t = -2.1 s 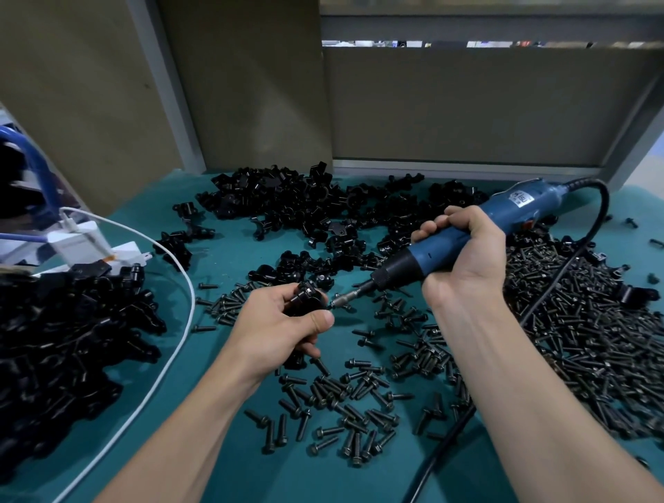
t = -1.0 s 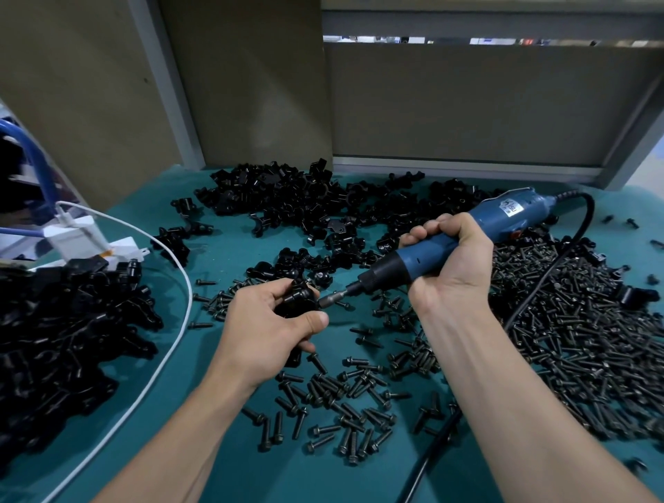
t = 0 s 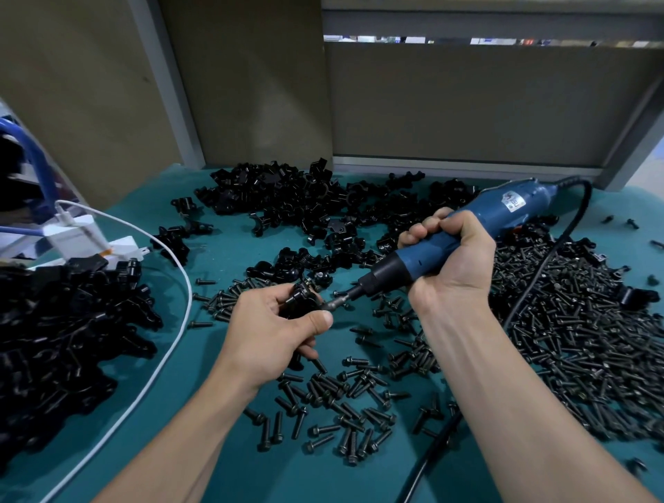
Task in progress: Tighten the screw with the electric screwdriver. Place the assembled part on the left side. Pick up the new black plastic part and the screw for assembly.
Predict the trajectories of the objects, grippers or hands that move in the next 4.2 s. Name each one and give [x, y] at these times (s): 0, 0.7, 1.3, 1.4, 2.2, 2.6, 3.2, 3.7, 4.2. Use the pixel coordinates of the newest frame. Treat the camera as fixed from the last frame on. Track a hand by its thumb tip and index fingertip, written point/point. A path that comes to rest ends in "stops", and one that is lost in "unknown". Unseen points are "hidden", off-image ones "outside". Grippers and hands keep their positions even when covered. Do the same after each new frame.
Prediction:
blue electric screwdriver: [454, 236] [446, 245] [375, 293] [367, 292] [351, 298] stops
black plastic clamp with screws: [301, 304] [303, 312] [224, 284] [177, 290] [9, 273] hidden hidden hidden hidden
black plastic clamp body: hidden hidden hidden hidden hidden hidden hidden [307, 245] [280, 220]
left hand: [327, 317]/[323, 313] [329, 329]/[324, 335] [237, 299]/[235, 280] [193, 311]/[180, 277] [60, 306]/[29, 263] [198, 273]/[183, 233] [294, 263]/[301, 236] [319, 257]/[314, 222] [288, 222]/[293, 214]
right hand: [427, 225]/[439, 221] [439, 223]/[435, 214] [370, 272]/[376, 284] [369, 276]/[373, 283] [251, 272]/[234, 260] [302, 232]/[310, 200] [350, 241]/[335, 236] [325, 251]/[315, 237] [285, 225]/[294, 189]

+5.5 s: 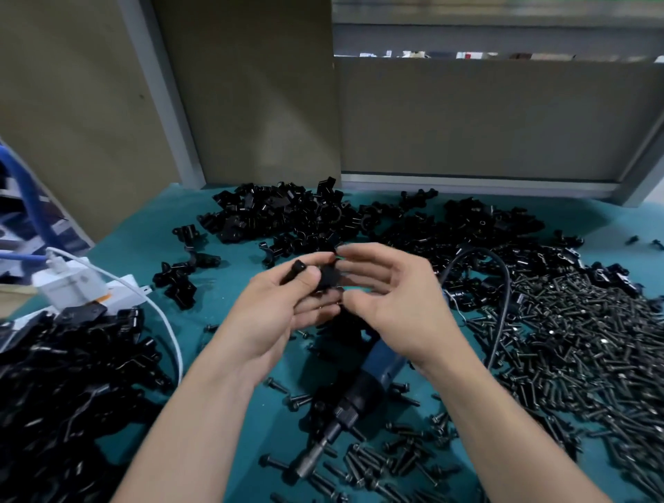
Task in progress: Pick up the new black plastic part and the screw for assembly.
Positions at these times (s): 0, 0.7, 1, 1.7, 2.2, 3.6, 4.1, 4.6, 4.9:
black plastic clamp body: [313, 276] [305, 295] [303, 287] [324, 295] [324, 292] [324, 306] [334, 304] [337, 290] [334, 285]
black plastic half-ring cap: hidden [375, 292] [376, 271] [347, 272] [337, 279] [335, 291] [345, 291] [351, 281] [347, 275]
left hand: [317, 272]/[336, 260] [304, 291]/[306, 284] [300, 281]/[309, 276] [331, 299]/[339, 289] [329, 301]/[335, 292] [317, 331]/[356, 290] [322, 323]/[352, 281] [344, 286]/[340, 267] [345, 286]/[339, 261]
right hand: [347, 299]/[330, 258] [373, 294]/[352, 281] [394, 278]/[375, 258] [350, 295]/[352, 267] [337, 302]/[337, 269] [350, 300]/[325, 276] [357, 309]/[338, 278] [348, 299]/[347, 280] [337, 297]/[345, 283]

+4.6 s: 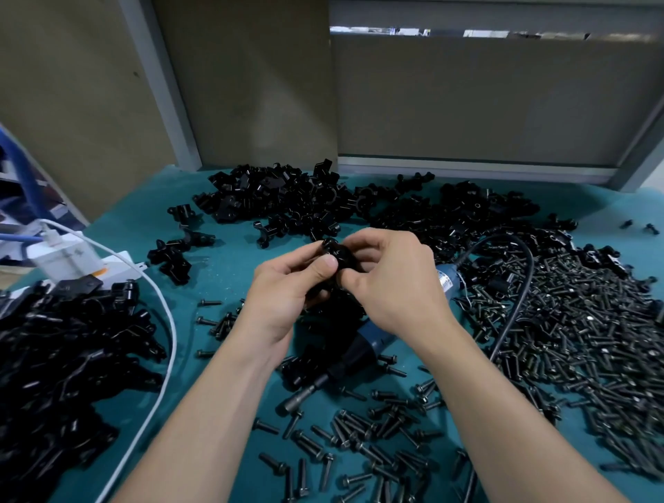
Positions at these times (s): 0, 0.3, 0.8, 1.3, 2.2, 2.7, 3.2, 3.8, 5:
black plastic clamp body: [328, 264] [324, 257] [306, 312] [310, 309] [321, 306] [318, 309] [314, 311] [314, 310] [310, 307]
black plastic half-ring cap: [341, 255] [336, 247] [316, 304] [321, 307] [332, 295] [330, 297] [328, 300] [328, 300] [322, 298]
dark metal screw: hidden hidden hidden [395, 344] [337, 288] [337, 294] [334, 297] stops
left hand: [334, 260]/[331, 243] [333, 257]/[330, 235] [306, 305]/[315, 302] [316, 304]/[310, 286] [334, 310]/[322, 280] [351, 318]/[331, 278] [345, 314]/[336, 287] [336, 309]/[333, 283] [332, 303]/[323, 278]
right hand: [338, 273]/[337, 253] [327, 270]/[334, 255] [403, 350]/[389, 354] [401, 344]/[382, 341] [337, 298]/[345, 293] [334, 307]/[341, 305] [330, 303]/[344, 316] [338, 286]/[353, 325] [333, 288]/[342, 320]

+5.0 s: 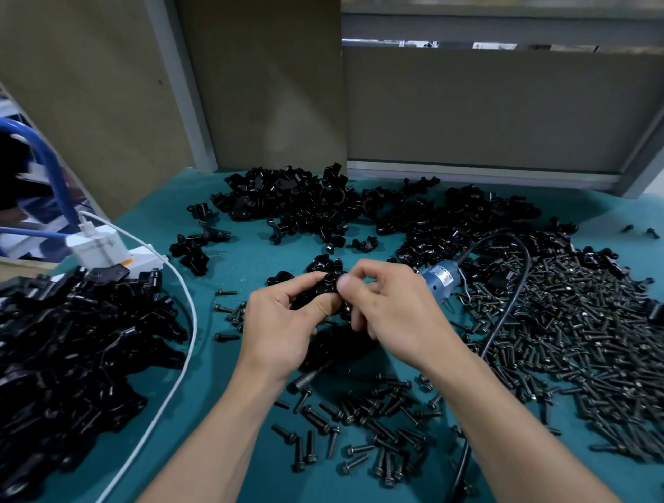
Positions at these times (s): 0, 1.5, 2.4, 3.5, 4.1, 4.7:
black plastic clamp body: [320, 296] [328, 302] [309, 286] [321, 296] [327, 304] [326, 303]
black plastic half-ring cap: [331, 287] [338, 293] [317, 278] [330, 288] [337, 296] [335, 295]
dark metal screw: [339, 283] [342, 285] [305, 270] [318, 276] hidden hidden
left hand: [340, 292]/[332, 269] [348, 303]/[350, 277] [329, 306]/[321, 280] [342, 313]/[345, 284] [348, 320]/[352, 299] [349, 323]/[353, 300]
right hand: [341, 277]/[349, 306] [344, 273]/[370, 322] [397, 384]/[399, 389] [356, 290]/[355, 295] [357, 296]/[357, 316] [352, 298]/[359, 316]

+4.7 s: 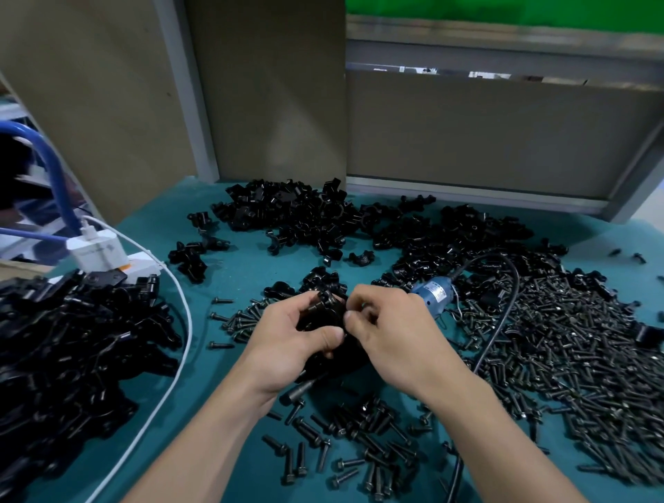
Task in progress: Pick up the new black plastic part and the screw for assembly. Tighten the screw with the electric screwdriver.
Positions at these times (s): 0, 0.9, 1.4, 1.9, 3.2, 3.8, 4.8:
blue electric screwdriver: [382, 332] [382, 332] [382, 332] [382, 332] [384, 322] [453, 275] [463, 257]
black plastic clamp body: [322, 314] [320, 312] [325, 314] [322, 313] [327, 316] [324, 300] [318, 316]
black plastic half-ring cap: [331, 307] [330, 304] [335, 306] [332, 305] [336, 309] [332, 293] [327, 310]
dark metal screw: [340, 302] [338, 296] [346, 301] [341, 299] [340, 303] [329, 287] hidden
left hand: [343, 335]/[348, 313] [344, 330]/[347, 305] [348, 336]/[352, 312] [347, 330]/[350, 307] [347, 330]/[337, 298] [340, 314]/[321, 285] [337, 328]/[340, 310]
right hand: [348, 310]/[354, 328] [343, 298]/[361, 330] [350, 307]/[358, 328] [348, 302]/[356, 329] [372, 312]/[390, 315] [434, 238]/[446, 248] [426, 243]/[445, 244]

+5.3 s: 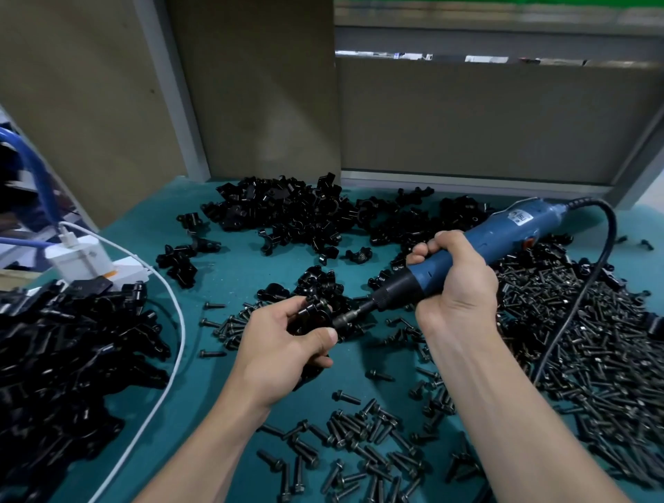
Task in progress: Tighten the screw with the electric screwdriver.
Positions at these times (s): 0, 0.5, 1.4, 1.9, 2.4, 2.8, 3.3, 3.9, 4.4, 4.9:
blue electric screwdriver: [463, 254] [465, 243] [469, 257] [462, 261] [455, 256] [454, 256] [454, 254] [457, 251] [483, 244] [526, 262]
black plastic clamp body: [311, 322] [315, 330] [320, 335] [319, 337] [314, 341] [315, 341] [319, 346] [324, 349] [336, 344] [267, 325]
black plastic half-ring cap: [321, 313] [324, 317] [330, 324] [327, 327] [322, 331] [323, 332] [326, 337] [330, 338] [344, 332] hidden
left hand: [332, 333]/[305, 294] [336, 339]/[336, 347] [342, 348]/[337, 336] [341, 352]/[327, 357] [342, 355]/[326, 350] [339, 354]/[320, 362] [341, 360]/[314, 369] [344, 360]/[308, 375] [359, 351]/[330, 364] [279, 320]/[279, 330]
right hand: [423, 240]/[441, 243] [424, 227]/[443, 216] [435, 232]/[452, 232] [427, 235]/[446, 237] [419, 236]/[443, 235] [420, 235]/[441, 234] [417, 237]/[438, 232] [421, 231]/[439, 223] [452, 224]/[464, 211] [498, 229]/[510, 233]

